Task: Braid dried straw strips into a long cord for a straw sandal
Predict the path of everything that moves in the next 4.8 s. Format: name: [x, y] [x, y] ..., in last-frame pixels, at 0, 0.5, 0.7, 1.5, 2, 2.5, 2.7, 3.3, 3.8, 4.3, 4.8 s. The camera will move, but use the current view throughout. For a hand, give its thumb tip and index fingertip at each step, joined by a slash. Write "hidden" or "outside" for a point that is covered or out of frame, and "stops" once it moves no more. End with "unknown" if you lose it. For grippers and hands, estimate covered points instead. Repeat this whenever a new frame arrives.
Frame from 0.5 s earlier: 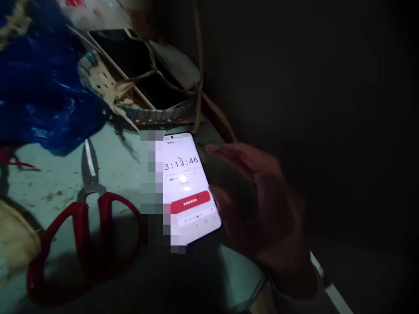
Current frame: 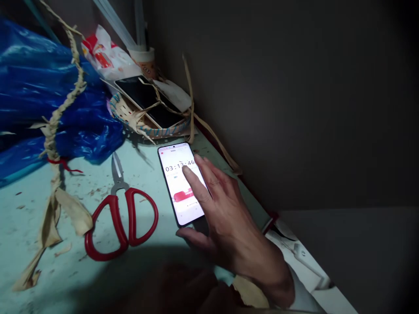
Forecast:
dried straw strip: hidden [338, 298] [202, 168] [20, 86] [43, 104] [18, 90] [112, 8] [129, 24] hidden [30, 108] [64, 133]
right hand: [183, 230]/[184, 169] [198, 212]/[202, 163] [203, 228]/[188, 195] [76, 127]/[53, 131] [97, 131]/[95, 140] [113, 114]/[110, 102] [165, 79]/[157, 73] [149, 73]/[144, 71] [34, 133]/[58, 114] [58, 134]/[89, 137] [75, 152]/[100, 157]

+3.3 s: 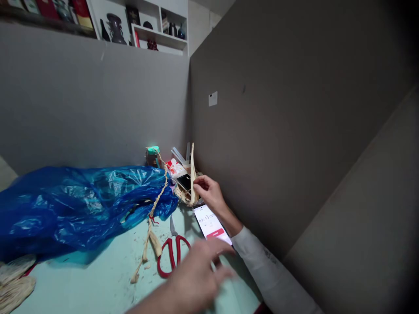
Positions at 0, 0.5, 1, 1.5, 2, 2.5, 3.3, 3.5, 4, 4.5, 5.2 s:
dried straw strip: [193, 176] [169, 197] [174, 198] [174, 204] [174, 203] [171, 194] [165, 213] [180, 224] [173, 220] [158, 221] [160, 220]
left hand: [231, 268]/[233, 257] [177, 201]/[177, 197] [179, 203]/[181, 203] [177, 208]/[182, 206] [176, 206]/[179, 206] [164, 205]/[164, 201] [173, 220]/[173, 234] [170, 224]/[172, 241] [157, 235]/[154, 235] [154, 232]/[151, 232] [155, 226]/[153, 231]
right hand: [197, 186]/[195, 184] [176, 204]/[178, 199] [177, 204]/[180, 205] [176, 209]/[180, 212] [176, 207]/[178, 209] [180, 200]/[185, 204] [171, 210]/[168, 219] [174, 201]/[171, 211] [166, 218]/[166, 224] [155, 230]/[161, 235] [164, 230]/[168, 235]

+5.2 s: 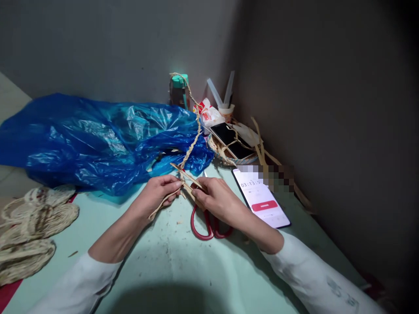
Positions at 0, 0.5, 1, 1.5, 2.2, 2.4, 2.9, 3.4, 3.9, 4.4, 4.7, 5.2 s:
dried straw strip: [191, 178] [197, 176] [197, 177] [188, 186] [192, 252] [159, 255] [144, 252] [130, 260] [136, 258] [142, 252] [146, 248] [152, 242]
left hand: [186, 184]/[183, 187] [188, 188]/[185, 186] [193, 189]/[188, 185] [187, 180]/[187, 186] [185, 186]/[185, 189] [185, 188]/[185, 190] [184, 188]/[183, 191] [180, 188]/[174, 201] [174, 180]/[173, 194] [174, 196]/[177, 194] [181, 199]/[177, 195] [189, 185]/[186, 182]
right hand: [197, 190]/[203, 198] [202, 186]/[208, 193] [203, 188]/[203, 191] [201, 199]/[196, 197] [188, 191]/[192, 194] [185, 188]/[187, 189] [183, 183]/[186, 196] [182, 186]/[184, 197] [183, 184]/[184, 196] [180, 190]/[185, 198] [179, 189]/[185, 194] [182, 186]/[186, 190]

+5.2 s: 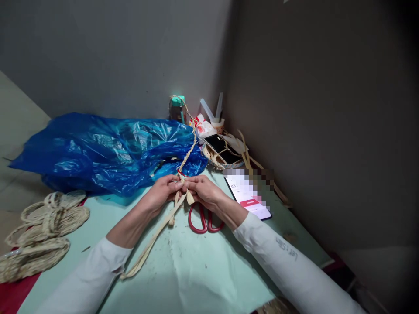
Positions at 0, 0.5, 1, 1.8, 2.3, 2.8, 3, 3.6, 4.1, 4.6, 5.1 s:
dried straw strip: [157, 232] [157, 232] [155, 238] [204, 233] [206, 237] [206, 236] [201, 236] [219, 238] [215, 234] [211, 229] [211, 233]
left hand: [187, 186]/[185, 184] [186, 188]/[182, 190] [184, 189]/[181, 192] [181, 190]/[179, 192] [181, 195]/[180, 190] [188, 204]/[193, 202] [193, 201]/[192, 208] [191, 191]/[189, 195] [188, 193]/[188, 198] [187, 194]/[186, 199] [188, 196]/[185, 200]
right hand: [182, 186]/[185, 190] [186, 187]/[185, 185] [190, 195]/[189, 197] [179, 189]/[181, 198] [183, 191]/[186, 201] [187, 192]/[185, 201] [185, 192]/[187, 198] [186, 193]/[186, 200] [193, 199]/[189, 197] [188, 187]/[186, 191] [183, 189]/[187, 201]

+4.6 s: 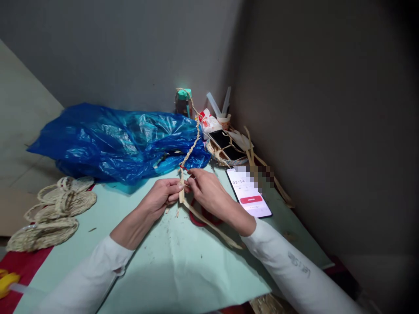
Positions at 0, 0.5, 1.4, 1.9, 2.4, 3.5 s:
dried straw strip: [208, 222] [208, 225] [212, 225] [206, 224] [157, 233] [165, 228]
left hand: [187, 186]/[186, 191] [188, 188]/[185, 192] [191, 189]/[190, 200] [191, 183]/[193, 180] [188, 188]/[191, 182] [189, 184]/[190, 187]
right hand: [189, 180]/[186, 183] [184, 182]/[187, 193] [188, 183]/[188, 189] [186, 182]/[184, 190] unknown

